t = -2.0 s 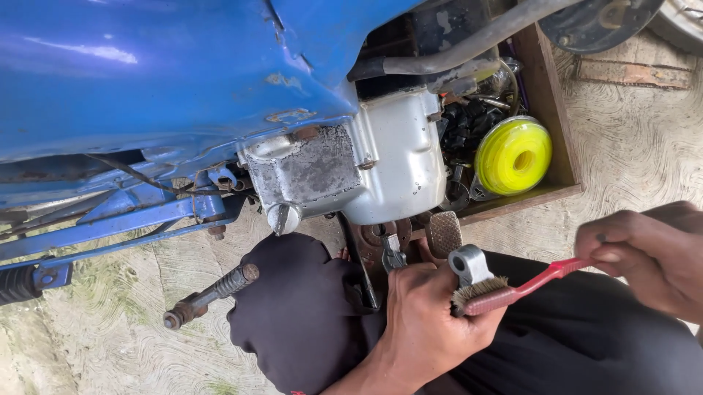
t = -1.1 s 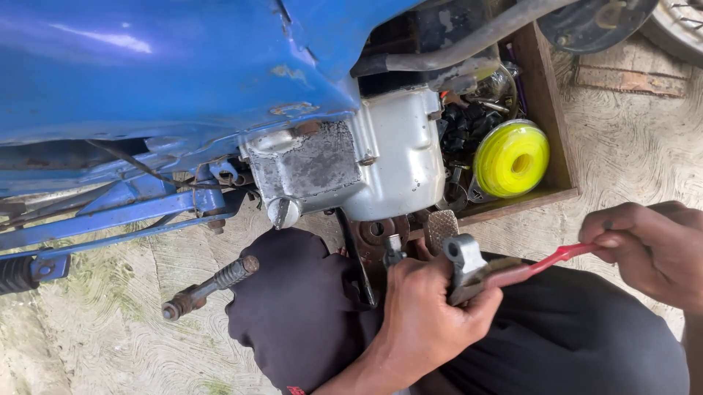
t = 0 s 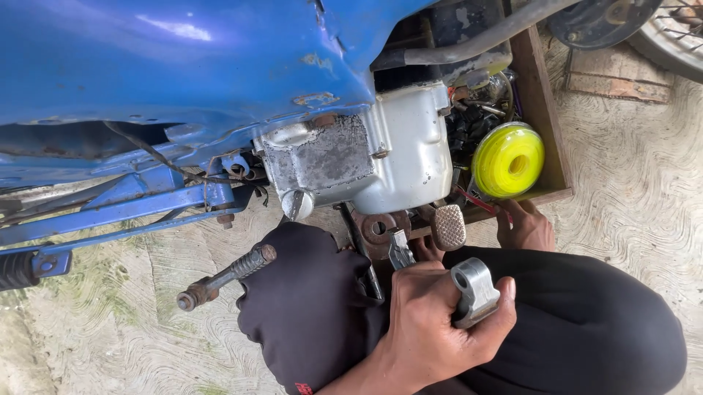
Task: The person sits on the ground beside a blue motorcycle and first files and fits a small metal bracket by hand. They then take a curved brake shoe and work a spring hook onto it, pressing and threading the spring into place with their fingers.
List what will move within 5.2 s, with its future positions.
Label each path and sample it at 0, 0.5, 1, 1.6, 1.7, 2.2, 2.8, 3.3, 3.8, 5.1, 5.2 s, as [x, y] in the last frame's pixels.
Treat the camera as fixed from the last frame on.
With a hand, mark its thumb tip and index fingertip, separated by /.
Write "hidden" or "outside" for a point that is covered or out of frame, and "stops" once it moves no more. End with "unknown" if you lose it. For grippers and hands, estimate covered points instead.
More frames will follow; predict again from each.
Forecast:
red toothbrush: [478, 201] [496, 197] stops
curved metal brake shoe: [456, 283] [453, 296] [447, 293] [455, 290] [453, 288] [447, 292] [449, 294] [444, 291] [442, 290] [469, 242] [476, 252]
thin metal pin: hidden hidden [501, 302] [524, 319] [513, 325] [534, 326] [505, 333] [494, 326] [491, 317] [596, 265] [559, 258]
left hand: [506, 285]/[471, 320] [506, 288]/[469, 323] [490, 273]/[463, 306] [503, 281]/[479, 293] [504, 285]/[481, 290] [490, 275]/[467, 305] [490, 281]/[467, 288] [484, 280]/[461, 295] [479, 275]/[462, 287] [520, 293]/[498, 215] [533, 299]/[503, 218]
right hand: [500, 210]/[500, 201] [679, 206]/[655, 195] [512, 315]/[516, 300] [519, 328]/[536, 309] [511, 333]/[529, 321] [535, 334]/[569, 306] [515, 342]/[532, 346] [503, 329]/[525, 334] [498, 321]/[519, 329] [622, 281]/[608, 269] [595, 270]/[577, 260]

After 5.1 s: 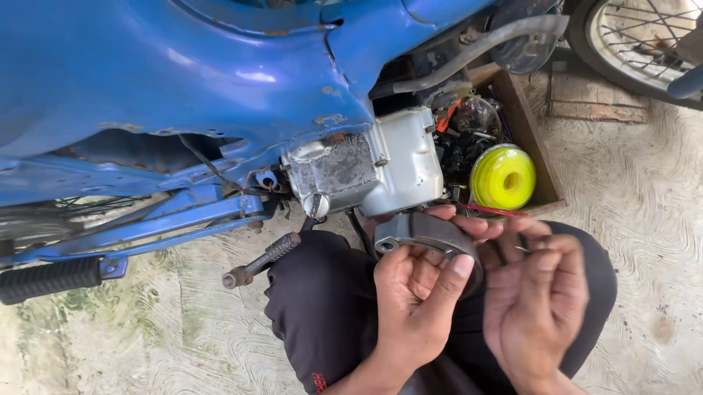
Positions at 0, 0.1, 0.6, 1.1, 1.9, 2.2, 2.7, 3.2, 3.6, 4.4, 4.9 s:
curved metal brake shoe: [436, 234] [439, 237] [511, 259] [523, 304] [478, 269] [478, 286] [464, 271] [471, 272] [474, 273] [468, 270] [467, 270]
thin metal pin: [527, 250] [504, 248] hidden hidden hidden [521, 231] [483, 322] [476, 317] stops
left hand: [472, 267]/[454, 214] [478, 266]/[454, 213] [540, 326]/[495, 249] outside/[527, 282] [474, 301]/[484, 259] [453, 269]/[475, 321] [435, 275]/[459, 331] [439, 272]/[464, 331] [440, 273]/[465, 325] [435, 275]/[467, 305] [433, 274]/[463, 309]
right hand: [544, 260]/[535, 253] [528, 255]/[516, 249] [596, 200]/[587, 196] [549, 223]/[533, 217] [535, 216]/[539, 219] [519, 227]/[531, 227] [489, 334]/[509, 326] [472, 323]/[481, 315] [474, 323]/[482, 317] [464, 321]/[470, 314] [461, 322]/[468, 315]

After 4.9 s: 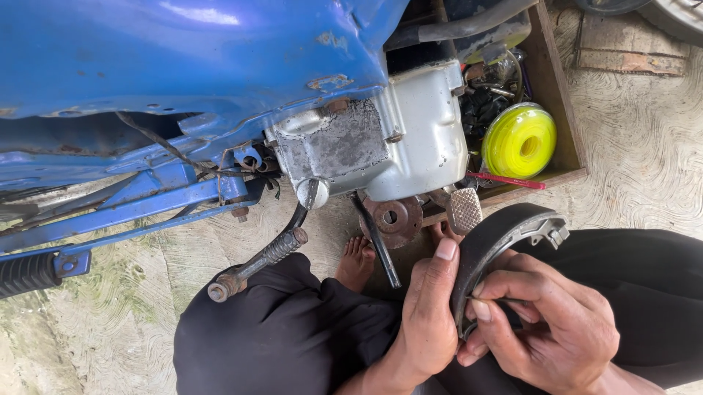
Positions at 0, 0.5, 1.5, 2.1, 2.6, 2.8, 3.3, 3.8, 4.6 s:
curved metal brake shoe: [487, 241] [477, 233] [478, 236] [481, 241] [478, 241] [479, 238] [477, 242] [470, 234] [476, 244]
thin metal pin: [491, 300] [487, 289] [497, 285] [492, 298] [490, 297] [495, 292] [492, 300] [489, 285] [490, 299]
right hand: [476, 302]/[485, 295] [473, 286]/[482, 281] [477, 288]/[486, 283] [475, 297]/[482, 289] [475, 297]/[482, 287] [478, 294]/[485, 286] [471, 303]/[478, 293] [472, 293]/[479, 286] [470, 302]/[477, 293]

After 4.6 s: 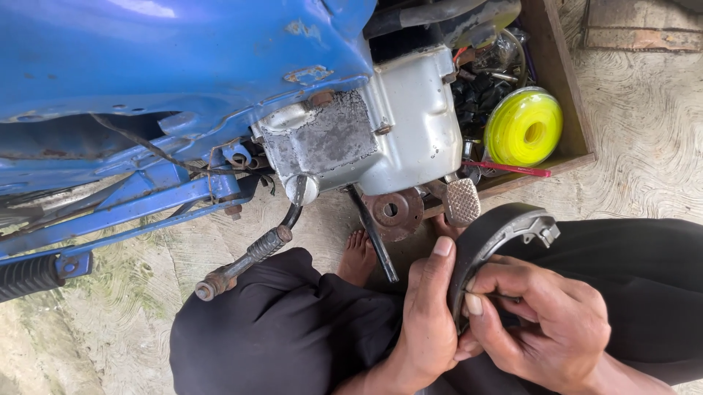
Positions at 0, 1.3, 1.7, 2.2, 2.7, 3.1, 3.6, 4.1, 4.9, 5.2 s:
curved metal brake shoe: [479, 238] [479, 234] [475, 230] [474, 229] [475, 232] [474, 232] [470, 229] [466, 229] stops
left hand: [440, 244]/[471, 288] [440, 236]/[472, 265] [435, 239]/[466, 257] [434, 243]/[469, 283] [436, 248]/[466, 297] [433, 252]/[464, 307] [436, 275]/[451, 267] [449, 276]/[440, 260] [463, 286]/[430, 249] [449, 278]/[438, 253]
right hand: [474, 298]/[480, 289] [473, 308]/[475, 293] [474, 296]/[479, 285] [476, 293]/[482, 284] [477, 291]/[484, 282] [476, 291]/[480, 283] [474, 290]/[480, 283] [473, 284]/[477, 277] [470, 285]/[476, 277] [463, 304]/[469, 289]

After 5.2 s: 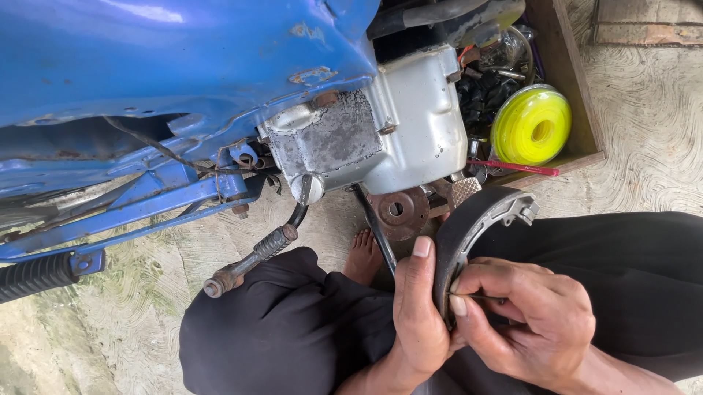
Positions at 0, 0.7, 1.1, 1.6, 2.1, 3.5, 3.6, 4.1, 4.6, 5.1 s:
thin metal pin: [481, 297] [487, 300] [487, 295] [490, 292] [485, 290] [481, 298] [487, 288] [489, 286] [491, 280] [494, 278]
left hand: [449, 276]/[438, 252] [423, 253]/[457, 268] [424, 250]/[458, 264] [430, 241]/[464, 274] [430, 241]/[461, 260] [429, 233]/[465, 269] [430, 232]/[465, 268] [432, 235]/[466, 265] [432, 242]/[463, 280] [437, 241]/[466, 289]
right hand: [462, 302]/[468, 287] [466, 300]/[470, 286] [467, 301]/[472, 285] [471, 293]/[476, 280] [468, 289]/[474, 279] [466, 300]/[468, 288] [469, 300]/[469, 287] [470, 298]/[473, 285] [473, 289]/[477, 278] [477, 284]/[481, 273]

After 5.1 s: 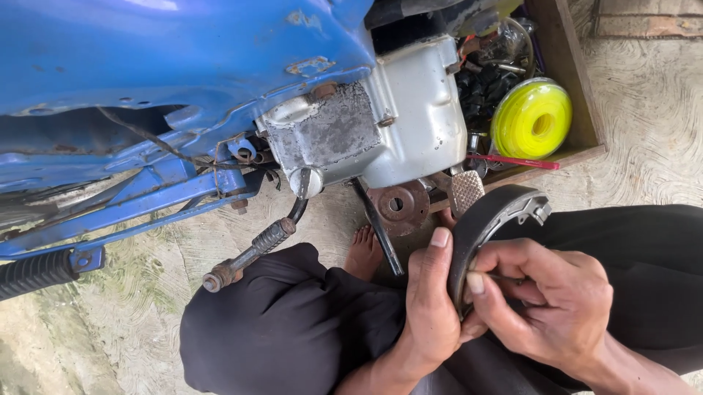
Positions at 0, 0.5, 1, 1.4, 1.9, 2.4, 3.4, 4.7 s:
curved metal brake shoe: [475, 222] [476, 225] [476, 229] [475, 224] [477, 224] [472, 224] [483, 203] [481, 223]
thin metal pin: [497, 276] [498, 278] [496, 285] [501, 271] [501, 278] [492, 286] [586, 241] [482, 276]
left hand: [439, 239]/[467, 287] [437, 240]/[462, 295] [434, 247]/[459, 294] [438, 251]/[460, 293] [441, 243]/[464, 296] [436, 234]/[467, 272] [424, 221]/[506, 268] [433, 233]/[495, 258]
right hand: [479, 283]/[483, 271] [480, 273]/[485, 266] [478, 282]/[482, 273] [481, 280]/[485, 273] [481, 278]/[488, 270] [479, 285]/[483, 276] [591, 244]/[588, 236] [485, 290]/[486, 271]

